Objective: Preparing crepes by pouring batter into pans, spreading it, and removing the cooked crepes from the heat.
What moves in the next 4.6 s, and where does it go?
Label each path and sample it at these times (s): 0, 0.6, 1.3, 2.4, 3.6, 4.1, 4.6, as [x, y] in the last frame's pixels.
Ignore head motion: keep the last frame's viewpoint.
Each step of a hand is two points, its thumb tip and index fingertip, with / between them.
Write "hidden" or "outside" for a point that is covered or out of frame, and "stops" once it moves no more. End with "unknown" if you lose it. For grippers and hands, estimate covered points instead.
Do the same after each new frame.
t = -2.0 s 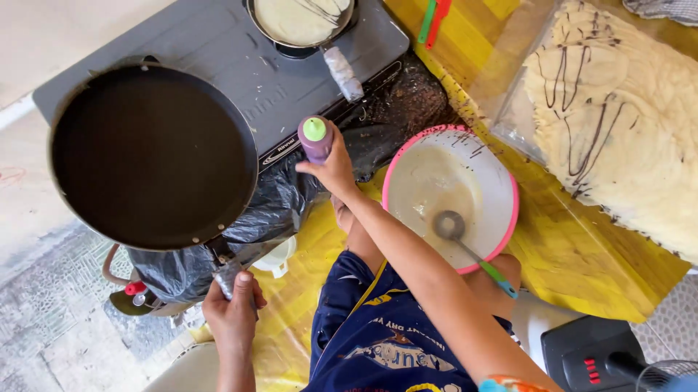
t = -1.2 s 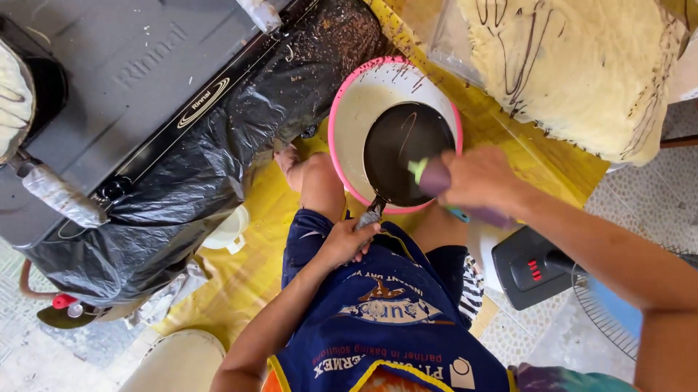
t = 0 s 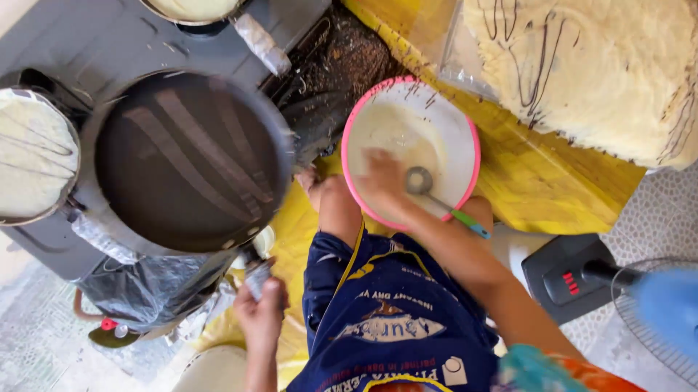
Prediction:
black frying pan with wrapped handle: [188, 163] [341, 150] [361, 140] [371, 120] [419, 151] [409, 144] [411, 143]
purple squeeze bottle with green cap: [342, 136] [244, 127] stops
metal ladle with green handle: [442, 201] [493, 162] [482, 200] [493, 151] [518, 156] [513, 162] [442, 200]
left hand: [273, 281]/[273, 263] [341, 245]/[337, 263] [339, 215]/[317, 227] [355, 202]/[364, 220] [393, 213]/[387, 230] [384, 206]/[375, 225] [370, 200]/[347, 210]
right hand: [371, 175]/[375, 156] [476, 180]/[474, 172] [492, 217]/[490, 202] [503, 191]/[501, 158] [522, 220]/[530, 195] [529, 226]/[540, 204] [457, 211]/[462, 203]

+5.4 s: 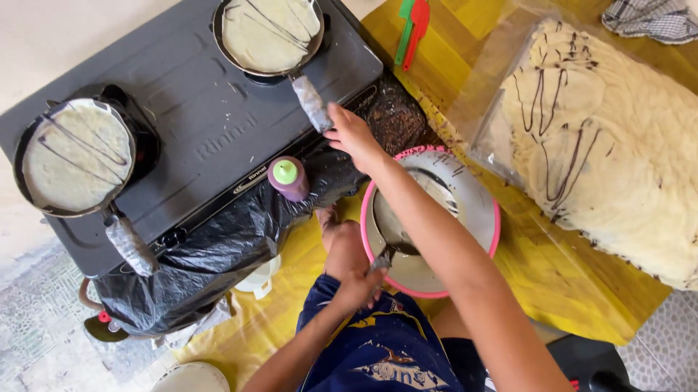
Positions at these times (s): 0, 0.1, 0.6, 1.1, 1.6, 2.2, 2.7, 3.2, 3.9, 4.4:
black frying pan with wrapped handle: [420, 209] [423, 206] [277, 37] [288, 41] [282, 57] stops
black frying pan with wrapped handle: [268, 30] [266, 31] [442, 34] [562, 165] [585, 122] [417, 107] [160, 214] [394, 227] [453, 241] [153, 203]
purple squeeze bottle with green cap: [288, 179] [288, 179] [288, 179] [288, 179] [288, 179] [288, 179] [287, 190] [475, 252] [537, 327] [315, 181]
left hand: [383, 271]/[377, 284] [382, 268]/[384, 284] [307, 105]/[318, 122] [302, 100]/[323, 116] [388, 244]/[408, 258] [446, 251]/[434, 224] [222, 331]/[230, 329] [358, 310]/[349, 320] [407, 309]/[395, 318] [248, 318]/[246, 314]
right hand: [329, 108]/[332, 110] [307, 90]/[302, 106] [476, 161]/[451, 150] [557, 267]/[555, 270] [612, 202]/[629, 176] [470, 224]/[439, 229] [275, 220]/[301, 173] [445, 267]/[476, 235] [505, 321]/[536, 290] [305, 202]/[329, 166]

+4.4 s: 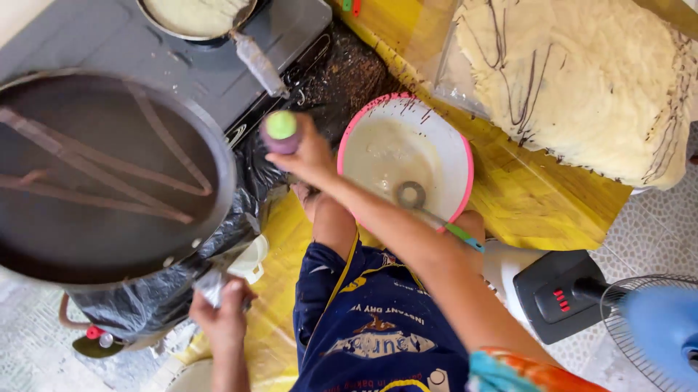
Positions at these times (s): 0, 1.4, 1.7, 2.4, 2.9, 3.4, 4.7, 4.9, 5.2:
black frying pan with wrapped handle: [104, 180] [348, 157] [370, 152] [388, 139] [384, 139] [419, 161] [437, 171] [444, 174] [449, 180]
purple squeeze bottle with green cap: [281, 134] [267, 132] stops
metal ladle with green handle: [436, 217] [429, 219] [446, 205] [450, 168] [455, 154] [448, 175] [505, 176] [502, 167] [513, 167]
left hand: [238, 283]/[235, 279] [334, 244]/[326, 259] [335, 221]/[309, 227] [359, 191]/[353, 199] [361, 213]/[367, 228] [386, 200]/[380, 220] [386, 229]/[381, 245] [389, 231]/[384, 247] [391, 237]/[385, 250]
right hand: [276, 158]/[294, 114] [458, 237]/[455, 232] [478, 237]/[479, 223] [500, 224]/[499, 197] [506, 220]/[505, 191] [486, 230]/[489, 208] [532, 247]/[541, 227] [525, 235]/[535, 215] [531, 237]/[542, 216]

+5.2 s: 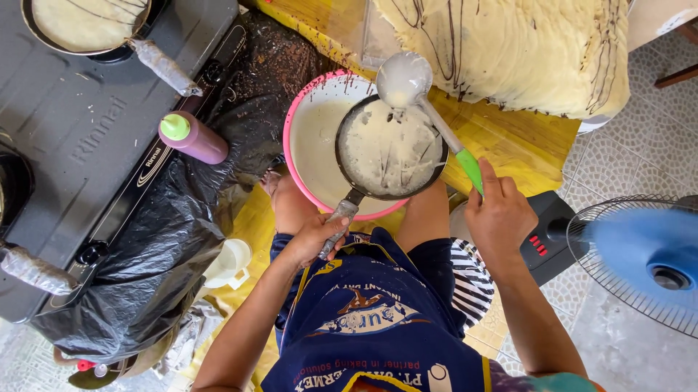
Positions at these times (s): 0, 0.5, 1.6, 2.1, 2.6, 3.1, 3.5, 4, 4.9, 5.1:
black frying pan with wrapped handle: [390, 147] [388, 149] [336, 114] [369, 129] [359, 113] [392, 106] [186, 75] outside outside outside
black frying pan with wrapped handle: [33, 268] [33, 268] [33, 268] [33, 268] [33, 268] [33, 268] outside [221, 94] outside outside
metal ladle with green handle: [436, 119] [434, 127] [413, 176] [393, 196] [381, 191] [396, 196] stops
left hand: [345, 217]/[345, 231] [346, 221]/[344, 232] [306, 212]/[285, 222] [304, 201]/[281, 205] [316, 200]/[295, 196] [355, 208]/[354, 209] [152, 217]/[167, 220] [36, 241]/[71, 244] outside/[29, 273] outside/[43, 268]
right hand: [477, 185]/[481, 161] [471, 190]/[482, 169] [446, 209]/[452, 196] [417, 216]/[426, 211] [396, 212]/[404, 199] [78, 266]/[104, 257] outside [332, 175]/[339, 185] [501, 65]/[504, 30] [513, 46]/[513, 7]

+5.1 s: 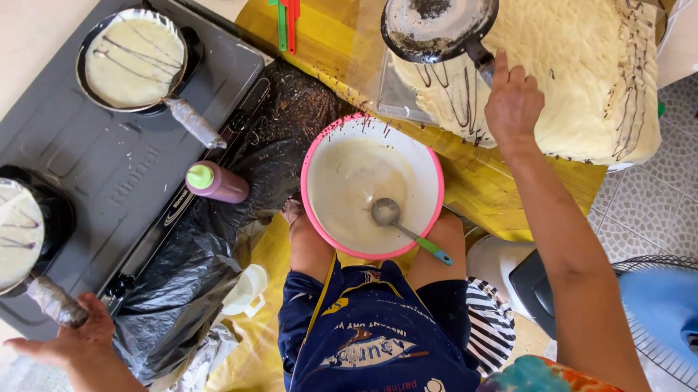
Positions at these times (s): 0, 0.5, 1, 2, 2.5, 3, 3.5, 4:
black frying pan with wrapped handle: [133, 61] [133, 61] [133, 61] [133, 61] [133, 61] [133, 61] [133, 61] [119, 65]
black frying pan with wrapped handle: [438, 16] [180, 91] [88, 164] [81, 174] stops
metal ladle with green handle: [408, 231] [408, 231] [408, 231] [399, 175] [378, 213] [298, 220] [279, 222] [287, 228]
white batter bowl with pink rim: [372, 186] [372, 186] [372, 186] [365, 183] [360, 186] [354, 181] [359, 182] [348, 195]
left hand: [10, 344]/[66, 300] [183, 311]/[208, 311] [232, 309]/[242, 307] [315, 224]/[306, 223] [318, 217]/[300, 225] [319, 231]/[304, 228] [335, 229]/[307, 225] [286, 291]/[281, 278]
right hand: [507, 86]/[503, 51] [272, 160]/[262, 175] [133, 217]/[138, 229] [442, 217]/[433, 198] [402, 238]/[405, 218] [274, 238]/[294, 229] [248, 242]/[285, 215] [166, 107]/[177, 129]

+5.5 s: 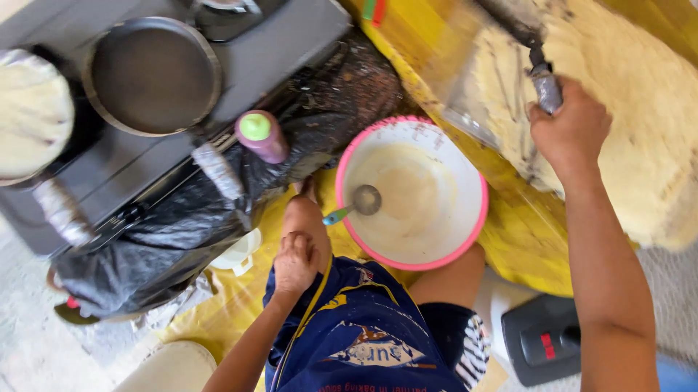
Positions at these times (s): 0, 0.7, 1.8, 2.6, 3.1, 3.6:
black frying pan with wrapped handle: [510, 16] [198, 68] [172, 82] [169, 65] outside [431, 172]
red spatula: [380, 11] [380, 11] [380, 11] [380, 11] outside [571, 238]
black stove knob: hidden hidden [312, 94] [312, 72] [312, 72] hidden
left hand: [317, 251]/[309, 241] [328, 248]/[317, 240] [319, 252]/[310, 245] [214, 146]/[212, 161] [169, 229]/[162, 216] [385, 265]/[378, 269]
right hand: [529, 113]/[549, 90] [211, 141]/[217, 164] [311, 91]/[327, 94] [401, 120]/[408, 103] [401, 36]/[396, 21] [525, 277]/[519, 262]

